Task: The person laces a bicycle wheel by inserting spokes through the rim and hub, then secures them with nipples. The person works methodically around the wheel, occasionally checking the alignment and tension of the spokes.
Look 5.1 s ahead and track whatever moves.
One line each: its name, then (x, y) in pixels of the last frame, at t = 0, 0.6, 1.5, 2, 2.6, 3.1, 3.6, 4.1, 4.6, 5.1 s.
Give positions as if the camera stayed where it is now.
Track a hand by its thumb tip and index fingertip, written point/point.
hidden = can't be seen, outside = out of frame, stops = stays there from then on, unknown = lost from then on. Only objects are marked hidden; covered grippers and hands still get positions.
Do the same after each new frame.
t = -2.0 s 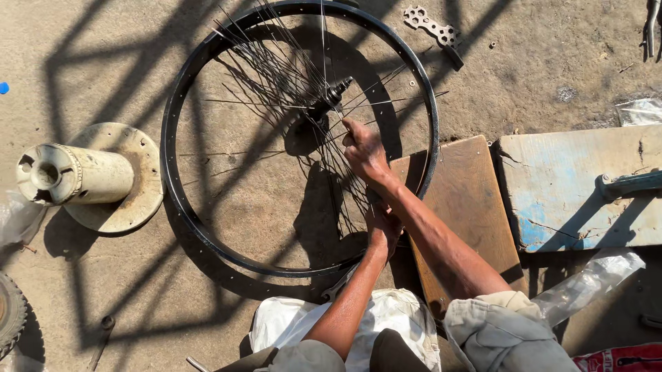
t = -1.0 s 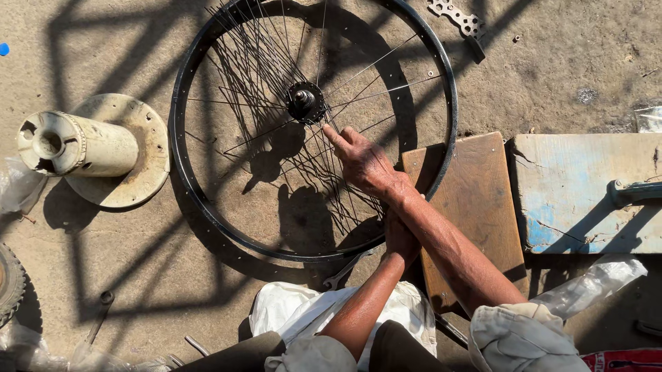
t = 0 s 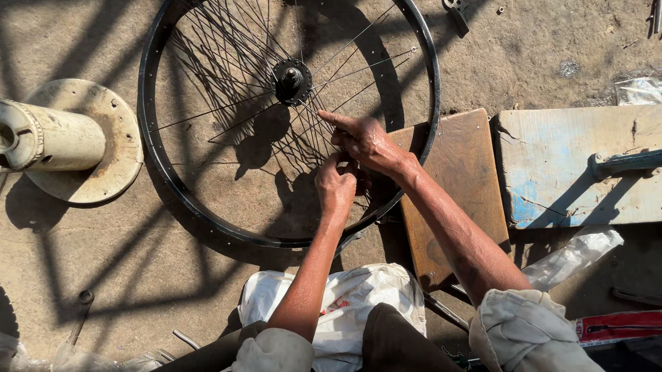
black bicycle wheel with hub and spokes: (290, 98) (289, 93) (287, 89) (287, 87) (288, 90) (289, 97) (290, 99) (288, 105) (304, 143) (326, 182)
left hand: (348, 173)/(352, 156) (340, 172)/(347, 159) (268, 70)/(265, 92) (248, 70)/(248, 79) (352, 171)/(359, 170) (363, 168)/(367, 170) (351, 162)/(373, 163) (373, 168)/(384, 172) (396, 177)/(404, 182) (421, 199)/(430, 203)
right hand: (344, 140)/(321, 108) (330, 133)/(327, 123) (312, 148)/(320, 154) (315, 149)/(320, 150) (320, 145)/(330, 150) (328, 151)/(330, 147) (340, 146)/(336, 140) (368, 146)/(362, 136) (441, 191)/(441, 195) (524, 261)/(513, 255)

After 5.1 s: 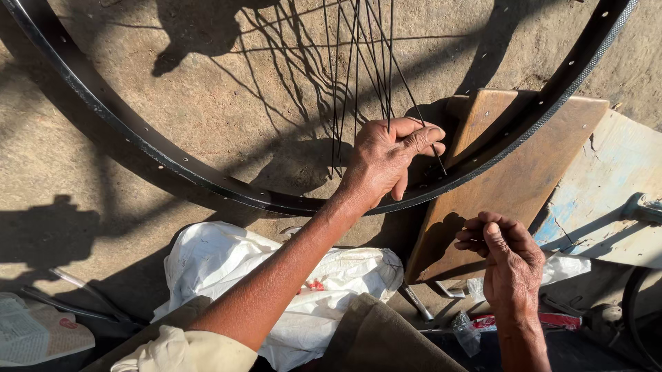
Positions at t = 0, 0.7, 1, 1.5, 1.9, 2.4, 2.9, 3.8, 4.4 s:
black bicycle wheel with hub and spokes: (321, 62) (335, 81) (337, 84) (323, 64) (305, 37) outside outside outside outside
left hand: (434, 133)/(437, 140) (445, 140)/(449, 147) (452, 139)/(459, 144) (455, 124)/(458, 130) (439, 116)/(443, 124) (411, 96)/(415, 108) (385, 76)/(389, 89) (346, 115)/(343, 124) (347, 43)/(319, 21)
right hand: (492, 226)/(483, 216) (501, 228)/(491, 218) (520, 209)/(503, 199) (497, 169)/(488, 164) (469, 157)/(467, 151) (444, 132)/(444, 124) (402, 97)/(399, 65) (401, 88)/(401, 75) (393, 86)/(392, 72)

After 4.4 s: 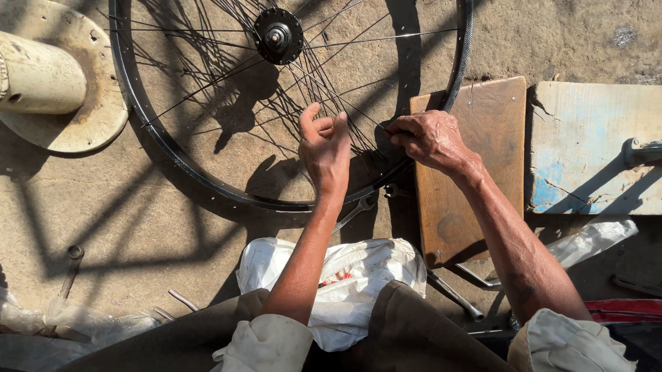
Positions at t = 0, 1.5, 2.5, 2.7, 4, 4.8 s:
black bicycle wheel with hub and spokes: (288, 50) (296, 68) (269, 42) (265, 38) (262, 40) (259, 36)
small clear bag of spoke nipples: hidden (497, 307) (485, 208) (482, 206) (494, 232) hidden
left hand: (348, 121)/(326, 113) (334, 93)/(335, 98) (339, 104)/(341, 110) (338, 104)/(340, 109) (346, 110)/(350, 114) (351, 119)/(357, 122)
right hand: (394, 140)/(390, 130) (480, 308)/(499, 305) (446, 215)/(483, 198) (452, 214)/(461, 197) (484, 256)/(481, 239) (470, 203)/(473, 198)

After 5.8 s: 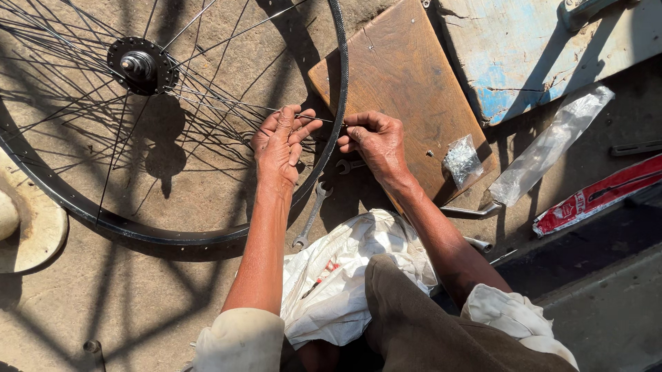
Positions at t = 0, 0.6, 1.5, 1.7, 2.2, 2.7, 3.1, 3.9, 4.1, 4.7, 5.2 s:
black bicycle wheel with hub and spokes: (160, 77) (161, 78) (162, 80) (161, 79) (160, 76) (156, 70) (160, 71) (156, 73) (156, 71) (157, 73) (173, 68)
left hand: (286, 109)/(296, 109) (287, 108)/(298, 109) (287, 109)/(299, 108) (288, 109)/(298, 109) (287, 107)/(298, 107) (284, 105)/(294, 107) (285, 105)/(296, 108) (284, 107)/(294, 109) (283, 106)/(293, 109) (284, 105)/(296, 107) (298, 101)/(308, 105)
right hand: (351, 126)/(345, 120) (354, 126)/(347, 121) (354, 121)/(350, 121) (352, 118)/(352, 132) (348, 110)/(350, 130) (348, 114)/(348, 132) (353, 120)/(347, 104) (349, 118)/(351, 103) (347, 113)/(345, 109) (341, 119)/(344, 102) (350, 106)/(353, 96)

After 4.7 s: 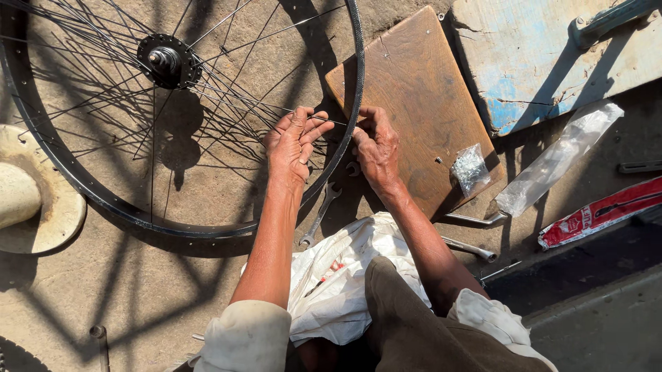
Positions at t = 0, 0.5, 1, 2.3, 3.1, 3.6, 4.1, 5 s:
black bicycle wheel with hub and spokes: (181, 72) (196, 69) (205, 64) (205, 60) (205, 61) (213, 72) (201, 64) (182, 64)
left hand: (299, 109)/(310, 112) (313, 106)/(323, 110) (322, 104)/(330, 106) (155, 28)/(164, 47) (296, 126)/(298, 134) (319, 138)/(324, 137) (330, 146)/(333, 151) (310, 131)/(306, 125)
right hand: (354, 125)/(358, 109) (364, 114)/(367, 104) (383, 116)/(376, 99) (319, 160)/(318, 154) (326, 159)/(324, 154) (372, 153)/(370, 147) (364, 128)/(367, 116) (434, 161)/(429, 152)

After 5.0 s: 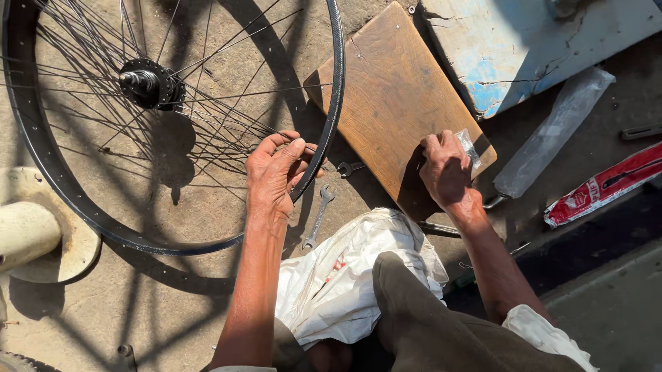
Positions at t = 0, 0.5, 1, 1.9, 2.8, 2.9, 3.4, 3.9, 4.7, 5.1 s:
black bicycle wheel with hub and spokes: (171, 93) (185, 91) (180, 78) (178, 84) (182, 80) (182, 80) stops
small silver spoke nipple: hidden hidden hidden (350, 146) (336, 136) (336, 134) (339, 131) hidden hidden hidden
left hand: (301, 140)/(297, 135) (305, 130)/(302, 130) (305, 125)/(304, 123) (305, 126)/(303, 124) (314, 120)/(310, 116) (313, 122)/(308, 118) (316, 119)/(310, 114) (318, 118)/(314, 114) stops
right hand: (430, 153)/(424, 145) (418, 163)/(412, 136) (419, 139)/(412, 129) (361, 145)/(357, 141) (343, 137)/(340, 129) (343, 137)/(341, 132) (345, 129)/(347, 123) (345, 125)/(350, 114) (355, 124)/(359, 115) (350, 121)/(352, 114)

